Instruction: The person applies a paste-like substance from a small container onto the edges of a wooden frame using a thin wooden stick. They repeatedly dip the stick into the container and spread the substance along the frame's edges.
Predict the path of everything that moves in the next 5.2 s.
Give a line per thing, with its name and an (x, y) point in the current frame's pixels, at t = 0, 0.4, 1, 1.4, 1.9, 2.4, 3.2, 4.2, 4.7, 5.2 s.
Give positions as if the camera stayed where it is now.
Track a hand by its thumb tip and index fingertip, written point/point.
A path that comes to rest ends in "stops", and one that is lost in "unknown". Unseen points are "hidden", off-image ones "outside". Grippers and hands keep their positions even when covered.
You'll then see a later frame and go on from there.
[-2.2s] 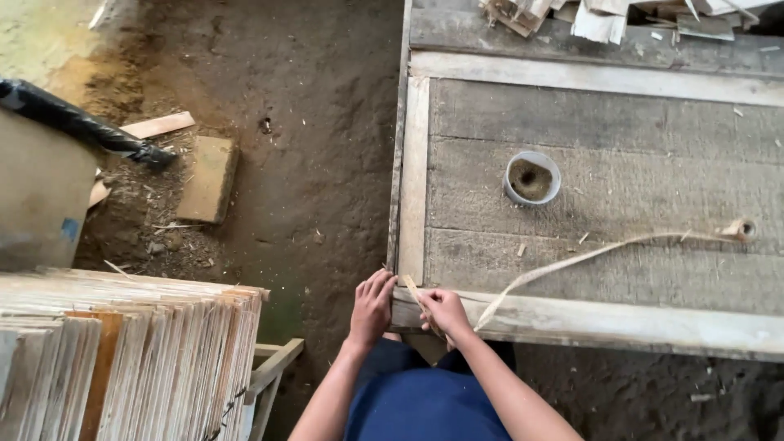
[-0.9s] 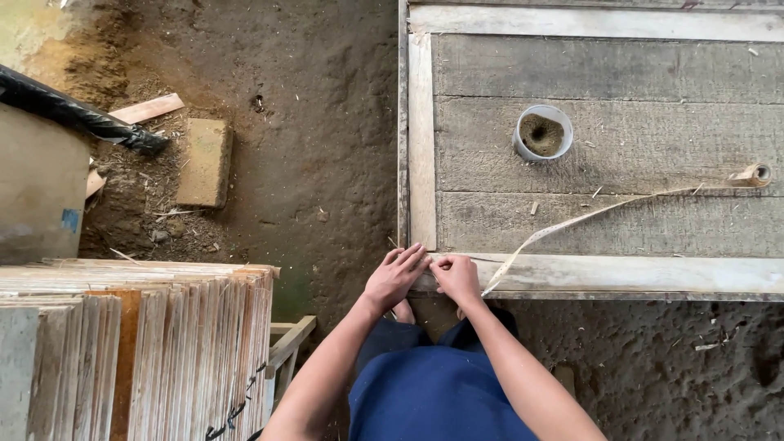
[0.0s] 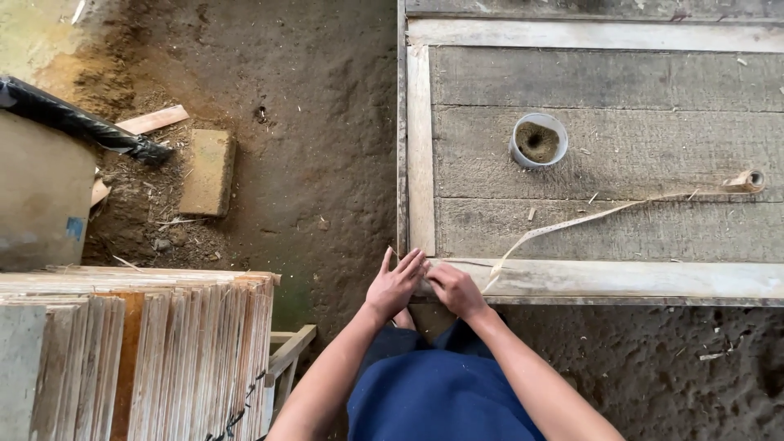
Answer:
long tan paper tape strip: (576, 222) (588, 216) (634, 203) (655, 190) (637, 191) (639, 187) (654, 183) (628, 259) (632, 252) (640, 250)
left hand: (412, 284)/(428, 264) (404, 287)/(429, 271) (511, 213)/(506, 192) (533, 156)/(528, 135) (535, 165)/(548, 135) (545, 183)/(542, 133) (446, 209)/(446, 172) (399, 287)/(410, 265) (405, 290)/(420, 270) (416, 290)/(425, 261)
right hand: (428, 281)/(425, 278) (464, 258)/(466, 251) (508, 222)/(514, 204) (548, 179)/(548, 176) (544, 153)/(542, 149) (541, 159)/(536, 153) (545, 209)/(541, 201) (442, 261)/(441, 259) (432, 253)/(432, 251) (430, 253)/(431, 250)

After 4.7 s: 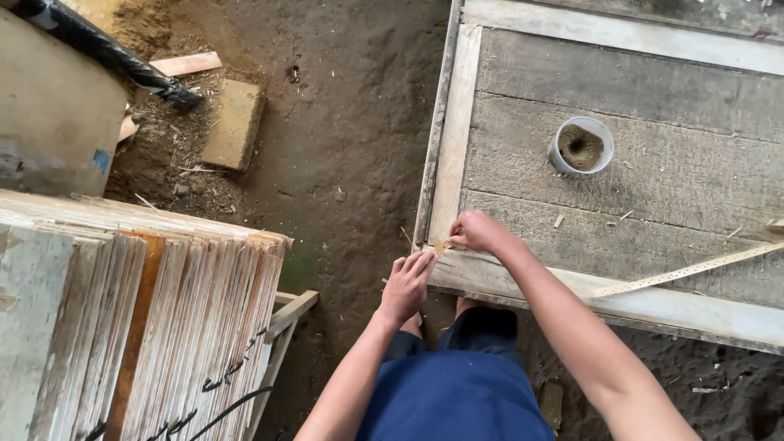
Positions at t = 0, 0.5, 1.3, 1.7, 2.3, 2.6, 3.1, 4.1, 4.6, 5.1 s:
small plastic cup with brown contents: (581, 147) (581, 147) (581, 147) (581, 147) (581, 147) (581, 147) (581, 147) (735, 207) (692, 208) outside
long tan paper tape strip: (662, 278) (670, 277) (687, 271) (690, 271) (661, 280) (665, 283) (691, 283) (693, 280) (717, 258) outside
small tape roll core: (778, 225) (778, 225) (778, 225) (778, 225) (778, 225) (778, 225) (778, 225) (778, 225) outside outside
left hand: (418, 276)/(436, 259) (428, 278)/(442, 251) (439, 270)/(444, 239) (439, 271)/(442, 239) (434, 274)/(443, 238) (437, 275)/(450, 244) (476, 241)/(480, 212) (680, 228)/(717, 217) (660, 235)/(668, 235) (771, 266)/(769, 263)
right hand: (450, 243)/(450, 242) (448, 243)/(449, 241) (448, 241)/(451, 237) (446, 241)/(452, 238) (472, 219)/(471, 214) (535, 230)/(551, 215) (683, 295)/(697, 296) outside (776, 222)/outside outside

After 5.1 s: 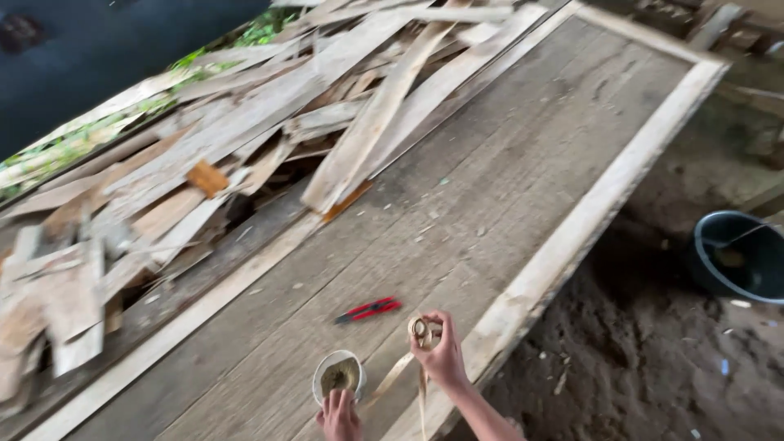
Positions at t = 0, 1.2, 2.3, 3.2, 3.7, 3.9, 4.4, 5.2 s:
small plastic cup with brown contents: (339, 376) (538, 193) (625, 103) (647, 86) (660, 73) stops
long tan paper tape strip: (392, 377) (668, 170) (774, 43) (681, 23) (668, 22) (691, 15) (716, 5) (680, 19)
small tape roll core: (420, 328) (667, 144) (743, 20) (639, 61) stops
left hand: (356, 399)/(354, 397) (554, 206)/(559, 203) (653, 102)/(655, 97) (682, 66)/(681, 66) (699, 43)/(694, 43) (700, 14)/(689, 19) (704, 23)/(695, 26) (710, 54)/(687, 47)
right hand: (414, 339)/(427, 318) (662, 142)/(673, 133) (753, 10)/(756, 4) (653, 56)/(638, 51) (665, 21)/(657, 20) (692, 15)/(679, 13) (712, 22)/(702, 25) (667, 68)/(664, 67)

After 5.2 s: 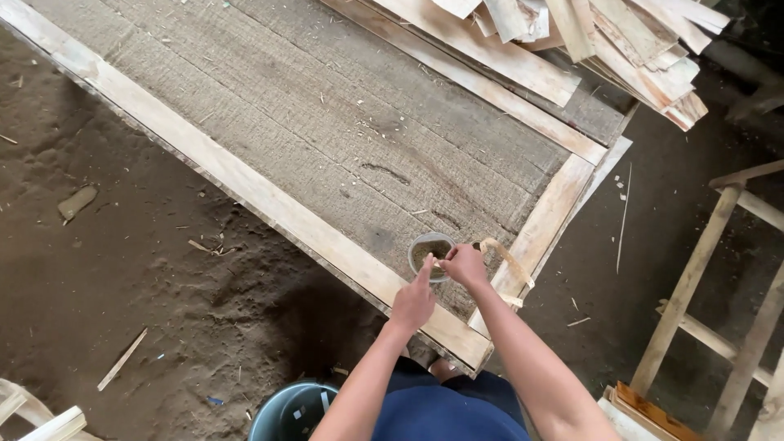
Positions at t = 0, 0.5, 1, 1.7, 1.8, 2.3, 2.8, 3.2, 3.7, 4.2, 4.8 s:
left hand: (427, 295)/(432, 257) (432, 297)/(432, 250) (432, 293)/(440, 252) (464, 366)/(481, 347) (466, 368)/(482, 345) (472, 364)/(482, 341) (476, 358)/(484, 337) (476, 356)/(485, 333) (474, 357)/(482, 335) (483, 372)/(481, 340) (478, 302)/(471, 283)
right hand: (439, 266)/(443, 264) (437, 270)/(439, 267) (484, 293)/(487, 288) (487, 334)/(488, 331) (485, 334)/(486, 329) (481, 330)/(483, 326) (485, 328)/(487, 325) (486, 330)/(487, 327) (498, 328)/(495, 326) (507, 305)/(506, 299) (478, 299)/(478, 287)

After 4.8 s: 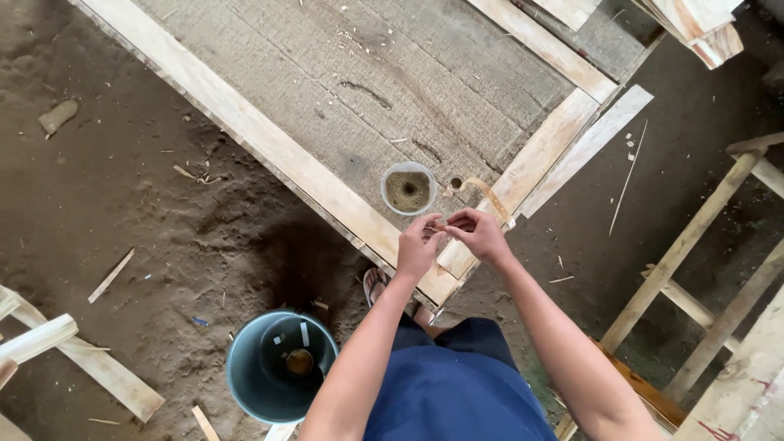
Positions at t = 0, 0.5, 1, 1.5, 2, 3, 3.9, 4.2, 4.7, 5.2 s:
left hand: (446, 234)/(440, 214) (401, 191)/(393, 174) (399, 217)/(413, 184) (404, 224)/(405, 175) (391, 199)/(402, 167) (417, 274)/(447, 267) (420, 282)/(448, 275) stops
right hand: (445, 230)/(447, 218) (417, 206)/(418, 203) (410, 202)/(419, 199) (413, 204)/(415, 203) (472, 253)/(477, 255) (445, 281)/(447, 281) (448, 280)/(447, 282) (445, 282)/(443, 283) (442, 278)/(440, 279) (512, 234)/(531, 233)

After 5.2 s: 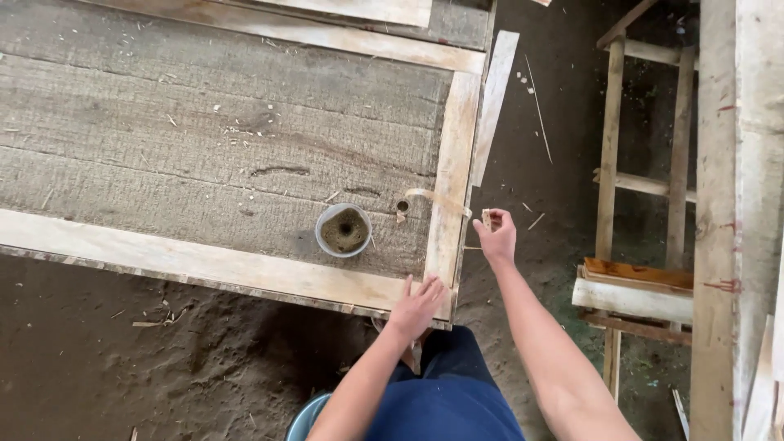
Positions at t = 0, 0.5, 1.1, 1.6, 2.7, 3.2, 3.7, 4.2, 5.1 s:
long tan paper tape strip: (459, 209) (473, 209) (346, 98) (322, 90) (292, 89) (290, 88) (292, 90) (290, 91) (292, 102)
left hand: (426, 307)/(445, 292) (362, 264)/(366, 234) (318, 213)/(319, 204) (306, 145)/(299, 134) (327, 104)/(322, 95) (337, 121)/(322, 94) (340, 132)/(324, 107) (330, 129)/(313, 112) (316, 152)/(302, 135)
right hand: (475, 222)/(490, 213) (474, 205)/(488, 190) (327, 32)/outside (326, 41)/(347, 14) (350, 112)/(350, 103) (338, 129)/(339, 119) (331, 148)/(346, 139) (315, 147)/(345, 133) (331, 152)/(330, 150)

